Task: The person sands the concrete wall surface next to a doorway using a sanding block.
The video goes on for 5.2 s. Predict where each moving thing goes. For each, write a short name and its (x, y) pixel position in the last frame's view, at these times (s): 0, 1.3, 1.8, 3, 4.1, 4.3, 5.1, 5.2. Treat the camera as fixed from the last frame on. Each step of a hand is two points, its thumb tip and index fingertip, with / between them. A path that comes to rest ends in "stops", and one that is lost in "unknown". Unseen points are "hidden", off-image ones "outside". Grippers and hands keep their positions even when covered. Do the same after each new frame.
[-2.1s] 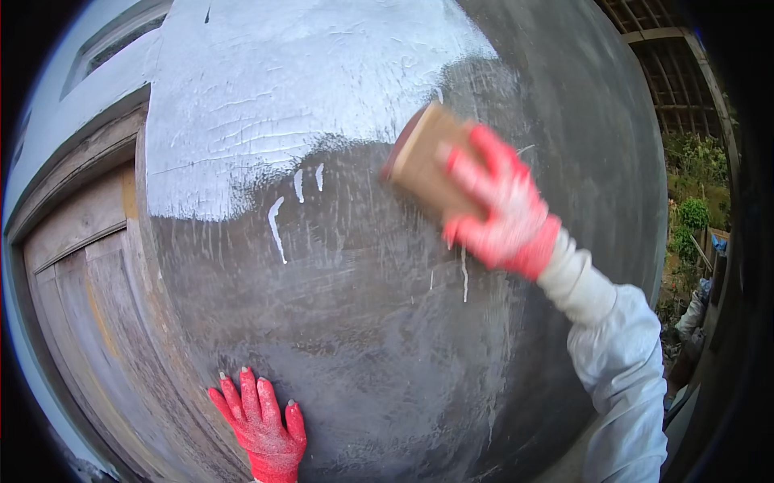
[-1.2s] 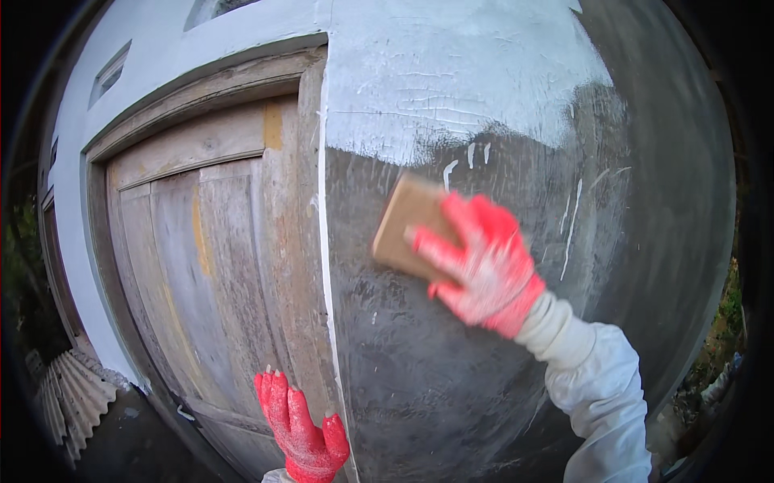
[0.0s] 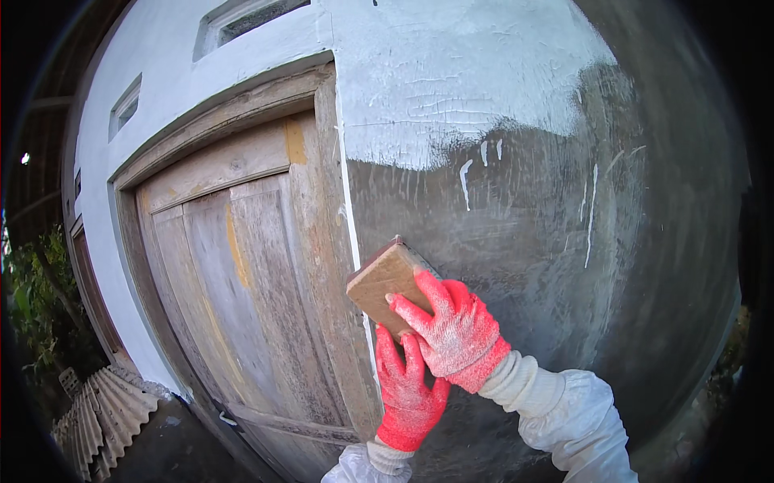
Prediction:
wooden sanding block: (393, 290) (395, 355) (391, 307) (425, 328) (387, 251) (320, 198) (405, 185) (372, 160)
left hand: (439, 363)/(405, 330) (424, 377)/(406, 346) (425, 334)/(400, 297) (440, 353)/(435, 316) (400, 286)/(397, 230) (347, 197)/(296, 151) (427, 207)/(411, 141) (395, 156)/(355, 101)
right hand: (411, 337)/(394, 296) (587, 202)/(595, 172) (595, 207)/(603, 178) (597, 175)/(605, 146) (590, 185)/(598, 153) (591, 182)/(599, 151) (586, 184)/(595, 154) (582, 184)/(591, 152)

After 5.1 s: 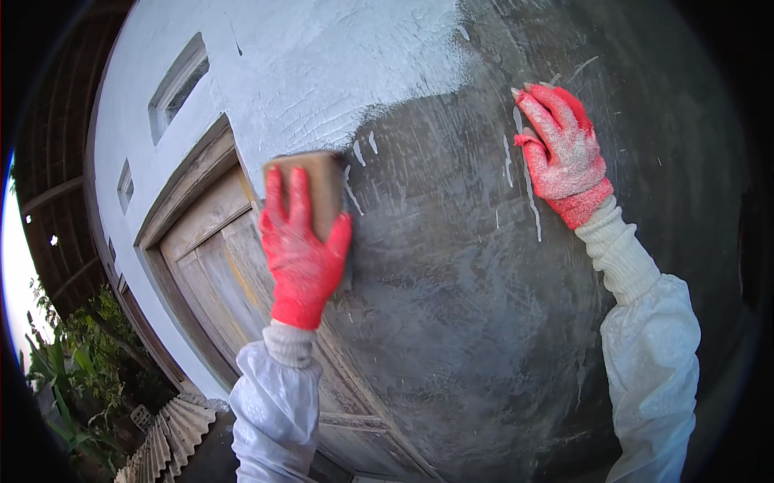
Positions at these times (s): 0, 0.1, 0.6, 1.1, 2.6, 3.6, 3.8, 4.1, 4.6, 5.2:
wooden sanding block: (306, 208) (279, 194) (297, 168) (328, 127) (444, 142) (457, 32) outside (532, 349) (524, 101) (554, 41)
left hand: (340, 218)/(296, 169) (300, 181)/(247, 152) (343, 179)/(292, 130) (366, 140)/(321, 87) (338, 203)/(292, 181) (346, 211)/(318, 180) (350, 205)/(327, 173) (349, 199)/(324, 166) (344, 206)/(322, 175) (355, 202)/(331, 170)
right hand: (525, 134)/(517, 94) (519, 136)/(511, 94) (577, 131)/(574, 91) (575, 134)/(573, 93) (461, 210)/(433, 134) (483, 79)/(441, 20) (507, 8)/outside (533, 373)/(514, 358) (532, 155)/(515, 85) (542, 51)/outside

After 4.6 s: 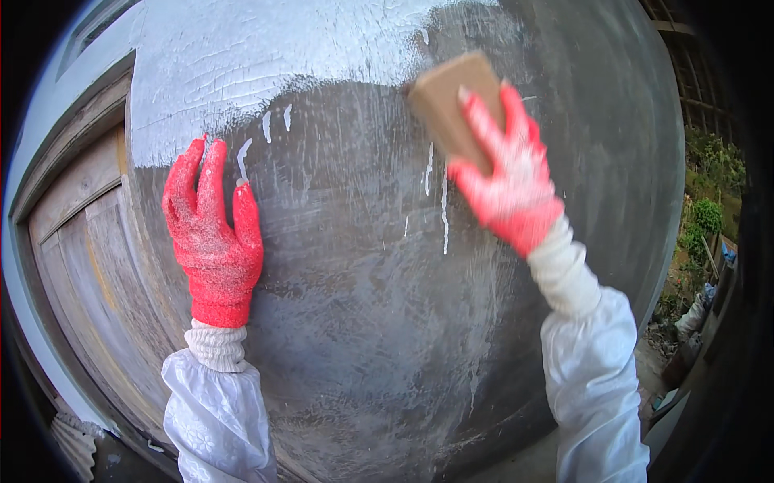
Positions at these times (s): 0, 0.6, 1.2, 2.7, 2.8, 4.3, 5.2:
wooden sanding block: (463, 115) (509, 72) (429, 203) (431, 296) (432, 243) (332, 232) (280, 324)
left hand: (232, 189)/(218, 142) (246, 185)/(231, 138) (238, 195)/(221, 151) (240, 189)/(225, 147) (236, 191)/(221, 149) (200, 283)/(157, 244) (308, 474)/(298, 461)
right hand: (453, 168)/(461, 97) (493, 76)/(511, 24) (459, 257)/(419, 213) (463, 322)/(428, 314) (461, 283)/(431, 254) (380, 284)/(338, 241) (315, 361)/(272, 343)

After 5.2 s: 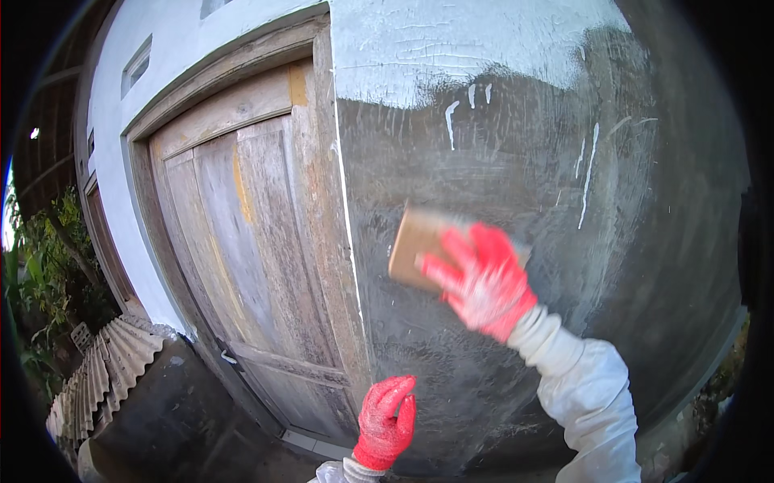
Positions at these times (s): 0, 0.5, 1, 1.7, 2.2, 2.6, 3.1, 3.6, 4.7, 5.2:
wooden sanding block: (445, 254) (414, 132) (373, 118) (401, 230) (383, 349) (368, 183) (406, 309) (400, 374) (418, 374) (447, 364)
left hand: (413, 397)/(415, 380) (396, 416)/(397, 401) (364, 408)/(363, 393) (389, 389)/(372, 363) (426, 387)/(391, 365) (416, 204)/(369, 154) (424, 325)/(411, 294) (415, 380)/(409, 367) (420, 384)/(441, 377) (448, 377)/(474, 368)
right hand: (461, 294)/(437, 267) (423, 205)/(394, 148) (400, 169)/(364, 120) (396, 295)/(382, 250) (402, 377)/(397, 358) (454, 386)/(451, 367) (542, 345)/(547, 316) (585, 282)/(604, 257) (583, 285)/(602, 260) (576, 284)/(599, 260)

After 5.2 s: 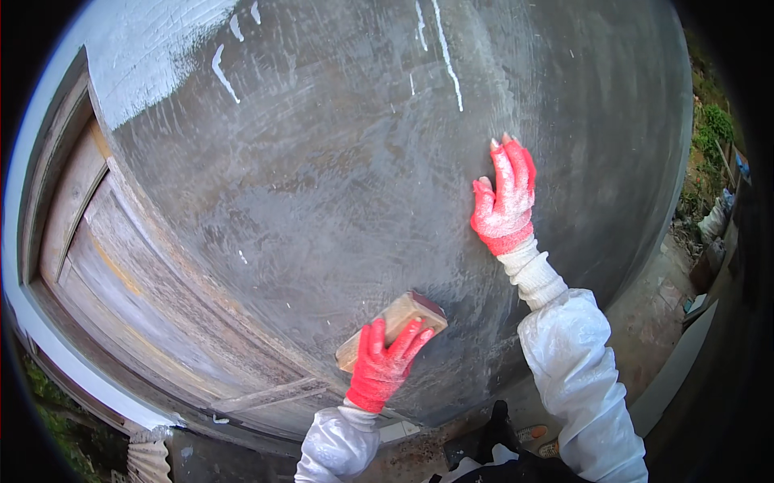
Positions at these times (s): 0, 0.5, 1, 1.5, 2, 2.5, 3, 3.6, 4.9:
wooden sanding block: (391, 332) (409, 317) (382, 278) (366, 312) (385, 327) (498, 216) (505, 151) (504, 158) (408, 249)
left hand: (402, 342)/(420, 323) (425, 324)/(435, 303) (408, 330)/(387, 293) (305, 362)/(266, 332) (286, 308)/(240, 287) (273, 266)/(221, 254) (273, 264)/(223, 251) (279, 263)/(229, 250) (268, 286)/(217, 275)
right hand: (483, 180)/(497, 142) (461, 304)/(478, 271) (377, 325)/(399, 289) (381, 337)/(382, 314) (404, 340)/(426, 309) (467, 262)/(510, 224) (473, 207)/(515, 155) (473, 207)/(515, 152) (413, 306)/(401, 276)

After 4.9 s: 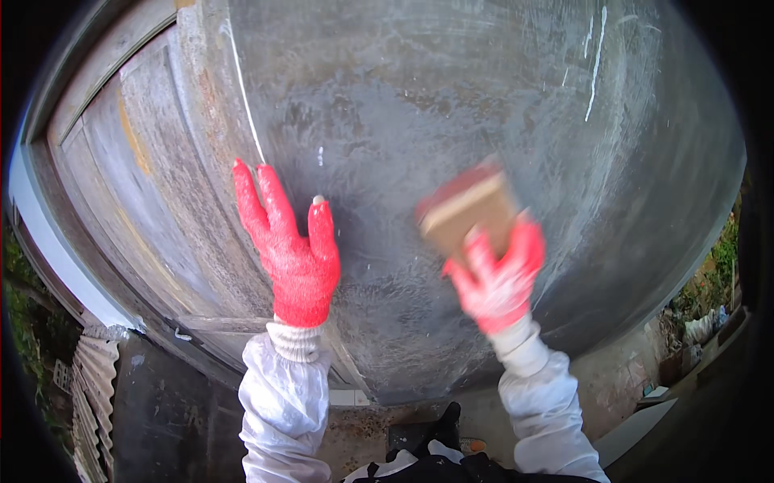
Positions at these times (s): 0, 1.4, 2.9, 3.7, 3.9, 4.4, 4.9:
wooden sanding block: (472, 220) (365, 326) (613, 27) (494, 169) outside (496, 133) (556, 59)
left hand: (317, 202)/(265, 166) (240, 372)/(189, 345) (319, 317)/(276, 284) (360, 218)/(312, 178) (375, 213)/(312, 176) (372, 209)/(314, 172) (367, 207)/(310, 173)
right hand: (448, 279)/(462, 244) (375, 341)/(345, 335) (565, 47)/outside (503, 210)/(471, 167) (575, 29)/outside (509, 175)/(476, 110) (551, 130)/(571, 66)

